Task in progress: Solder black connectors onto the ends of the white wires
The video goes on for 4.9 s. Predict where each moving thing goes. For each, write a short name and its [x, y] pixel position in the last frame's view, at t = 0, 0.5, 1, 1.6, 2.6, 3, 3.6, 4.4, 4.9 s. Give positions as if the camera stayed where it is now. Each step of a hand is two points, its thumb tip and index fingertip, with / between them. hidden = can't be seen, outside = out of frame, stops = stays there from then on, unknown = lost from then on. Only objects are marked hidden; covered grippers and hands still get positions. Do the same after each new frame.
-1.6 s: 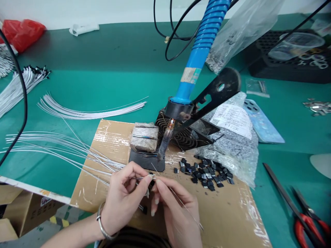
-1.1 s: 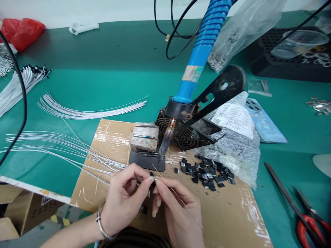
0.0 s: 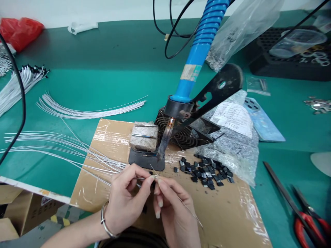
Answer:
pair of white wires: [101, 161] [89, 168] [88, 168] [89, 165] [91, 162] [92, 161] [92, 160] [92, 153] [92, 151]
small black connector: [175, 169] [175, 170] [185, 179] hidden [160, 179] [159, 179] [161, 179] [159, 166] [159, 163]
thin silver solder wire: [178, 196] [194, 206] [213, 216] [209, 197] [186, 195] [186, 198] [186, 190] [181, 200] [183, 196]
left hand: [148, 176]/[150, 187] [147, 173]/[149, 178] [149, 175]/[151, 181] [148, 174]/[148, 182] [154, 179]/[152, 185] [154, 180]/[151, 187] [154, 179]/[153, 183] [152, 165]/[151, 173] [151, 162]/[152, 168]
right hand: [159, 180]/[152, 186] [177, 171]/[176, 169] [186, 179]/[185, 178] [182, 179]/[183, 179] [161, 175]/[160, 179] [160, 176]/[159, 182] [184, 181]/[170, 169] [171, 184]/[173, 199] [175, 177]/[176, 195]

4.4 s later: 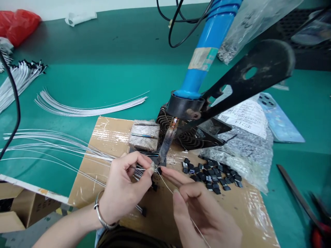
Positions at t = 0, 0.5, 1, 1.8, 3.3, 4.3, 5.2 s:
thin silver solder wire: [183, 207] [186, 202] [188, 202] [188, 202] [186, 201] stops
left hand: [152, 167]/[151, 176] [150, 164]/[152, 171] [151, 162]/[154, 169] [152, 162]/[153, 168] [151, 164]/[152, 171] [150, 163]/[152, 169] [150, 166]/[151, 172]
right hand: [172, 188]/[174, 205] [176, 181]/[178, 201] [177, 180]/[177, 200] [177, 180]/[178, 201] [175, 180]/[175, 200] [173, 182]/[176, 200] [172, 181]/[175, 198]

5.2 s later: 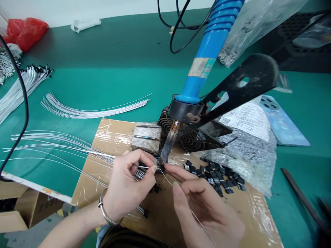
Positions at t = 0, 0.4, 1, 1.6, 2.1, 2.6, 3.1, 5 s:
thin silver solder wire: [186, 203] [185, 203] [185, 203] [185, 203] [185, 203] [185, 203] [185, 204] [242, 213]
left hand: [152, 167]/[153, 173] [153, 166]/[153, 173] [151, 166]/[153, 174] [151, 167]/[153, 175] [152, 167]/[153, 175] [151, 167]/[153, 175] [151, 168]/[154, 176] [107, 110]/[108, 112]
right hand: [174, 183]/[177, 200] [172, 182]/[174, 199] [171, 184]/[174, 199] [170, 184]/[173, 198] [169, 182]/[172, 196] [168, 182]/[172, 196] [167, 183]/[171, 195] [222, 183]/[222, 188]

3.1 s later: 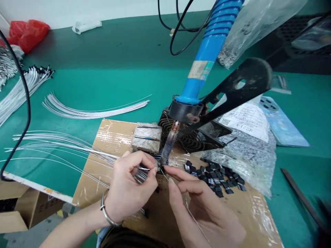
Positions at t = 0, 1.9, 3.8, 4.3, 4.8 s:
thin silver solder wire: [186, 203] [242, 213] hidden [183, 235] [184, 231]
pair of white wires: hidden [101, 114] [83, 143] [94, 169] [93, 169]
left hand: [152, 168]/[154, 175] [108, 110]/[109, 112] [95, 139]/[95, 144] [111, 183]/[107, 186] [117, 183]/[112, 186]
right hand: [168, 182]/[171, 195] [222, 183]/[222, 188] unknown

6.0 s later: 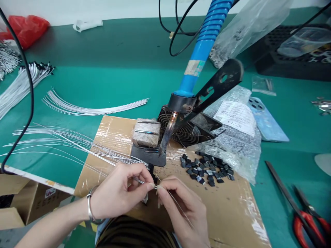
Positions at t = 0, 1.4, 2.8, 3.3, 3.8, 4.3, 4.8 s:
thin silver solder wire: [176, 203] [184, 201] [182, 197] stops
pair of white wires: [97, 156] [94, 161] [94, 160] [94, 162] [93, 163] [93, 164] [91, 170]
left hand: [155, 185]/[150, 192] [153, 181]/[148, 185] [154, 183]/[148, 189] [157, 181]/[148, 187] stops
right hand: [159, 187]/[157, 201] [159, 181]/[157, 191] [161, 184]/[157, 192] [162, 182]/[155, 188] [162, 180]/[155, 184] [161, 180]/[155, 186] [163, 178]/[156, 183]

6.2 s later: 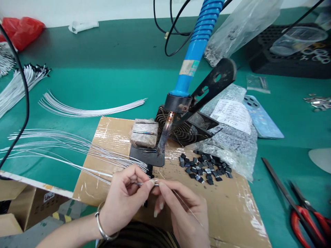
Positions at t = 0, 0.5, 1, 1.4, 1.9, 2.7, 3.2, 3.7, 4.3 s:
thin silver solder wire: [182, 200] [182, 200] [181, 199] [182, 198] [185, 197] [182, 195] [180, 195] [187, 196] [213, 191]
left hand: [157, 183]/[149, 189] [157, 182]/[150, 187] [154, 178]/[149, 184] [151, 179]/[150, 189] [156, 183]/[149, 190] [150, 178]/[149, 188] [151, 178]/[149, 188] [151, 175]/[150, 183] [149, 174]/[151, 179]
right hand: [160, 184]/[154, 185] [162, 181]/[155, 186] [158, 181]/[153, 182] [160, 183]/[155, 184] [161, 184]/[158, 192] [162, 182]/[157, 188] [161, 182]/[156, 187] [166, 179]/[161, 175] [184, 168]/[182, 168]

